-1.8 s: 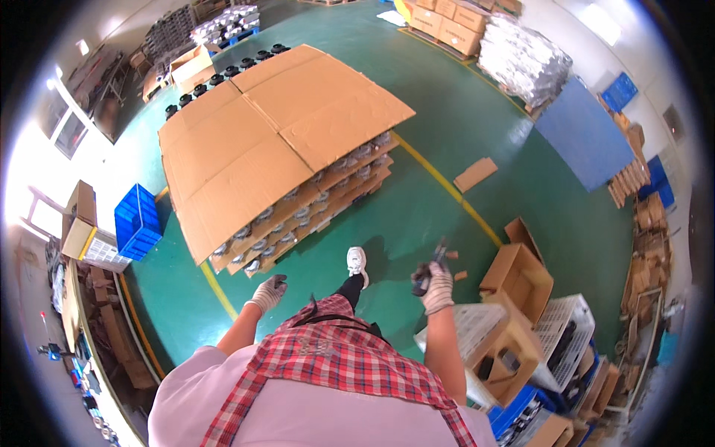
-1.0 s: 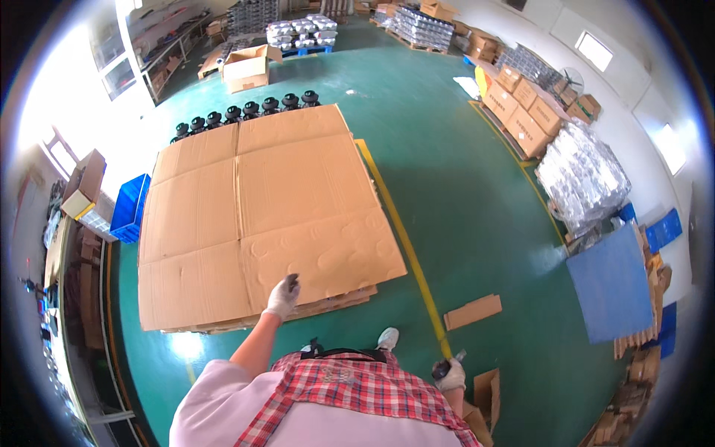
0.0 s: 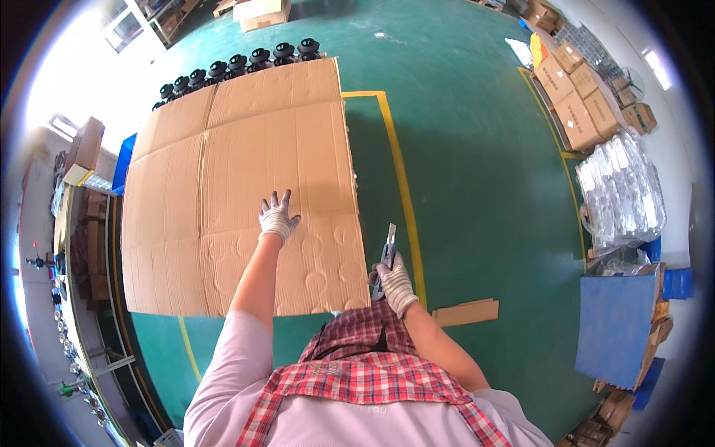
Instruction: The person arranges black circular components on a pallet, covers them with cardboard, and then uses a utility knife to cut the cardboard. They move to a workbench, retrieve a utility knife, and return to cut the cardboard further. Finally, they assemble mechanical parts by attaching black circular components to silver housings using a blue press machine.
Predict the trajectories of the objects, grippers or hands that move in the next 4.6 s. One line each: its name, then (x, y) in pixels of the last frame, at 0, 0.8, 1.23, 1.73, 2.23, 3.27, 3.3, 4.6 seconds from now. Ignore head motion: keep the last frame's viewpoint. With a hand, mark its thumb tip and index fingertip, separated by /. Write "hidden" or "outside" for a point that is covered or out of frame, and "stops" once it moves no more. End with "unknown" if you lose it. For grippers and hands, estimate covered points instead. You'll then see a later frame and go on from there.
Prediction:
blue utility knife: (385, 259) (369, 173) (363, 202) (441, 257) (391, 258) hidden hidden (261, 337)
large cardboard sheet: (240, 188) (245, 195) (249, 200) (241, 192) (241, 192) (247, 183) stops
left hand: (297, 219)/(287, 190) (303, 217)/(291, 186) (287, 218)/(267, 200) (222, 345)/(207, 338) (204, 380)/(202, 381) (146, 280)/(145, 273) (147, 280)/(146, 273) (150, 285)/(151, 278)
right hand: (378, 264)/(387, 247) (357, 178)/(363, 175) (355, 218)/(359, 208) (431, 261)/(439, 255) (372, 263)/(379, 258) (291, 376)/(304, 379) (291, 377)/(304, 380) (252, 334)/(256, 333)

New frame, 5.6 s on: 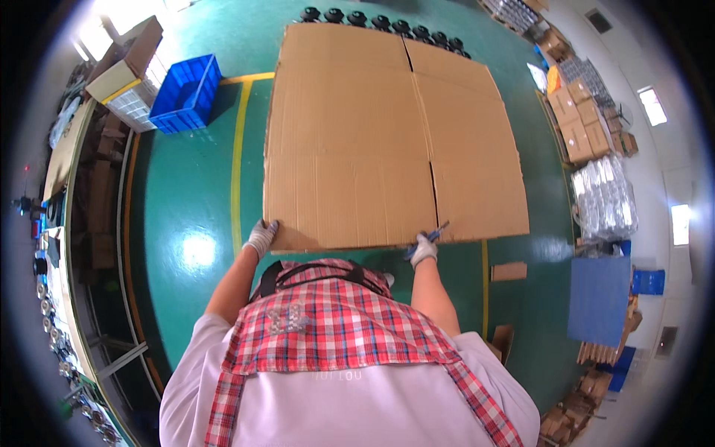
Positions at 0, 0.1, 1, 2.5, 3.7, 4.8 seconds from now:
blue utility knife: (428, 239) (424, 236) (431, 245) (550, 237) (473, 67) (499, 122)
left hand: (277, 219)/(268, 218) (273, 222)/(263, 221) (274, 223)/(260, 217) (484, 156)/(479, 136) (488, 169)/(478, 146) (489, 164)/(481, 139)
right hand: (417, 234)/(421, 233) (412, 233)/(415, 231) (417, 248)/(421, 248) (551, 234)/(547, 235) (474, 68)/(472, 69) (502, 120)/(498, 126)

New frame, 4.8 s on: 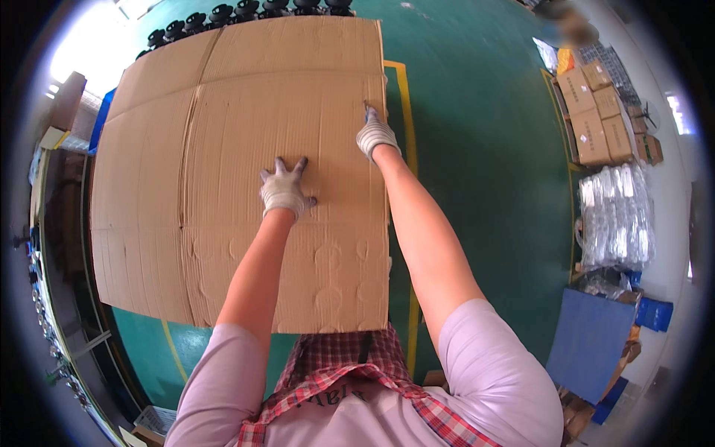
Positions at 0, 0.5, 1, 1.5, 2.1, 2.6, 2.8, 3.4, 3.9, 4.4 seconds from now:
blue utility knife: (368, 114) (368, 235) (356, 400) (405, 419) (379, 121) (365, 63) (375, 71) (368, 139) (371, 204) (366, 292)
large cardboard sheet: (240, 173) (239, 201) (245, 214) (247, 211) (243, 172) (247, 158) (249, 152) (242, 173) (241, 190) (240, 201)
left hand: (312, 205)/(303, 159) (314, 198)/(304, 157) (308, 177)/(298, 138) (318, 192)/(306, 150) (311, 212)/(305, 164) unknown
right hand: (367, 111)/(375, 120) (368, 254)/(379, 229) (356, 407)/(357, 393) (396, 421)/(402, 416) (373, 135)/(387, 117) (363, 72)/(372, 58) (374, 73)/(382, 66) (368, 158)/(376, 127) (373, 231)/(379, 199) (368, 316)/(375, 290)

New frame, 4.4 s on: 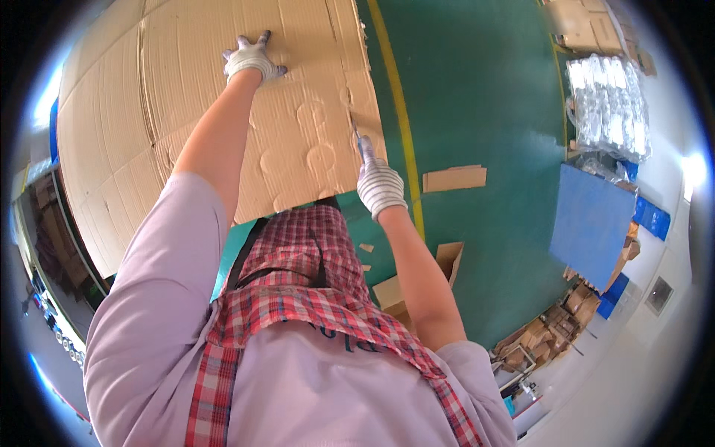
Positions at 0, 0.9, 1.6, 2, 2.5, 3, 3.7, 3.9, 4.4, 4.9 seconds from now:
blue utility knife: (359, 143) (386, 214) (368, 174) (335, 99) (360, 32) (341, 45) outside outside outside (394, 87)
large cardboard sheet: (207, 95) (224, 130) (214, 103) (209, 80) (225, 42) (225, 33) (213, 12) (213, 13) (222, 22) (215, 48)
left hand: (281, 69)/(266, 32) (284, 68)/(259, 38) (275, 70)/(260, 33) (276, 76)/(258, 38) (266, 84)/(249, 51) (264, 90)/(243, 54) (269, 90)/(247, 57) (268, 89)/(247, 55) (265, 85)/(246, 51) (259, 80)/(244, 49)
right hand: (366, 168)/(368, 140) (387, 208)/(381, 228) (370, 166)/(360, 174) (330, 110)/(335, 116) (351, 38)/(342, 48) (329, 49)/(336, 56) (296, 2)/(316, 9) (298, 1)/(316, 10) (297, 8)/(316, 12) (385, 78)/(382, 85)

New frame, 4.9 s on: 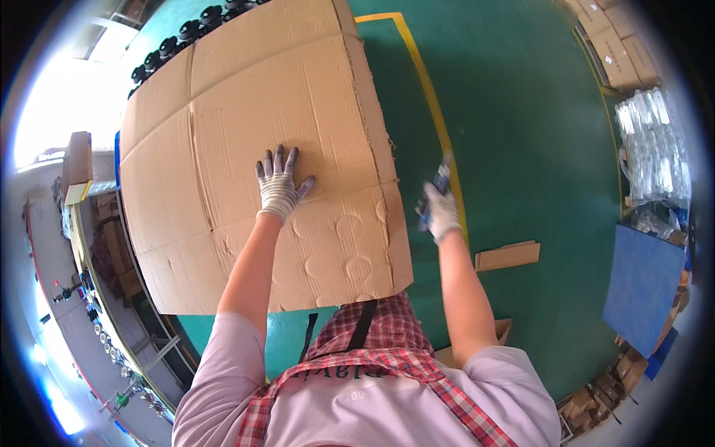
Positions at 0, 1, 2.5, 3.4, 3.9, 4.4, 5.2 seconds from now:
blue utility knife: (436, 192) (168, 353) (118, 321) (92, 295) stops
large cardboard sheet: (257, 162) (152, 336) (152, 336) hidden hidden hidden hidden
silver pump housing: hidden hidden (112, 353) (112, 353) (112, 353) (112, 346) (109, 332)
silver pump housing: hidden hidden (123, 371) (123, 371) (123, 371) (123, 371) (116, 352)
left hand: (307, 180)/(290, 149) (241, 404)/(232, 407) (151, 366)/(153, 366) (130, 360)/(133, 366) (123, 357)/(124, 359) (123, 360)/(125, 364) (115, 341)/(114, 340)
right hand: (427, 183)/(426, 188) (162, 350)/(167, 342) (117, 321)/(119, 319) (97, 308)/(93, 305) (104, 335)/(103, 333) (111, 346)/(111, 342) (105, 336)/(104, 332)

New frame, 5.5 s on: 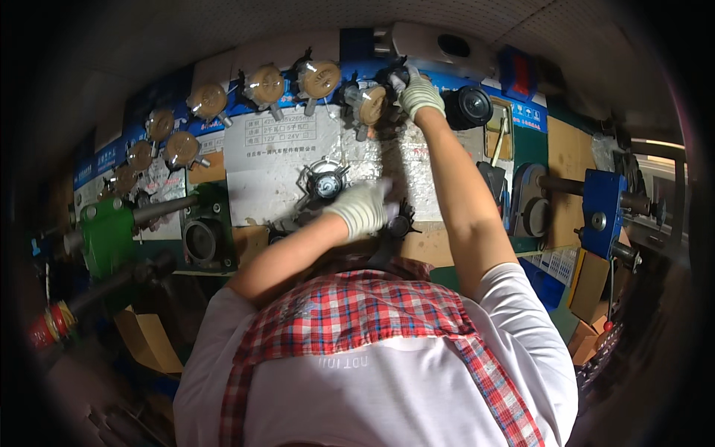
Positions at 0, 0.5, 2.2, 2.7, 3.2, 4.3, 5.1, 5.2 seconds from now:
silver pump housing: (399, 78) (428, 159) hidden hidden (457, 172) stops
silver pump housing: (366, 104) (360, 97) (386, 120) (386, 120) (351, 139) hidden hidden hidden
silver pump housing: (208, 101) (208, 101) (203, 104) (280, 125) (295, 140) hidden hidden hidden
silver pump housing: (181, 149) (181, 149) (179, 154) (219, 146) (258, 154) hidden hidden hidden
silver pump housing: (129, 217) (129, 217) (129, 217) (129, 217) hidden (132, 223) (160, 237) (157, 239)
silver pump housing: (146, 210) (146, 210) (146, 210) (146, 210) hidden (150, 217) (207, 271) (243, 267)
left hand: (392, 203)/(377, 172) (381, 114)/(381, 96) (187, 149)/(171, 174) (253, 162)/(248, 140) (260, 210)/(252, 194) (137, 234)/(122, 210) (145, 231)/(153, 227) (152, 231)/(147, 224)
right hand: (390, 77)/(410, 64) (445, 161)/(452, 153) (204, 124)/(193, 110) (296, 124)/(289, 114) (343, 147)/(337, 127) (157, 260)/(150, 235) (212, 281)/(217, 266) (242, 278)/(246, 268)

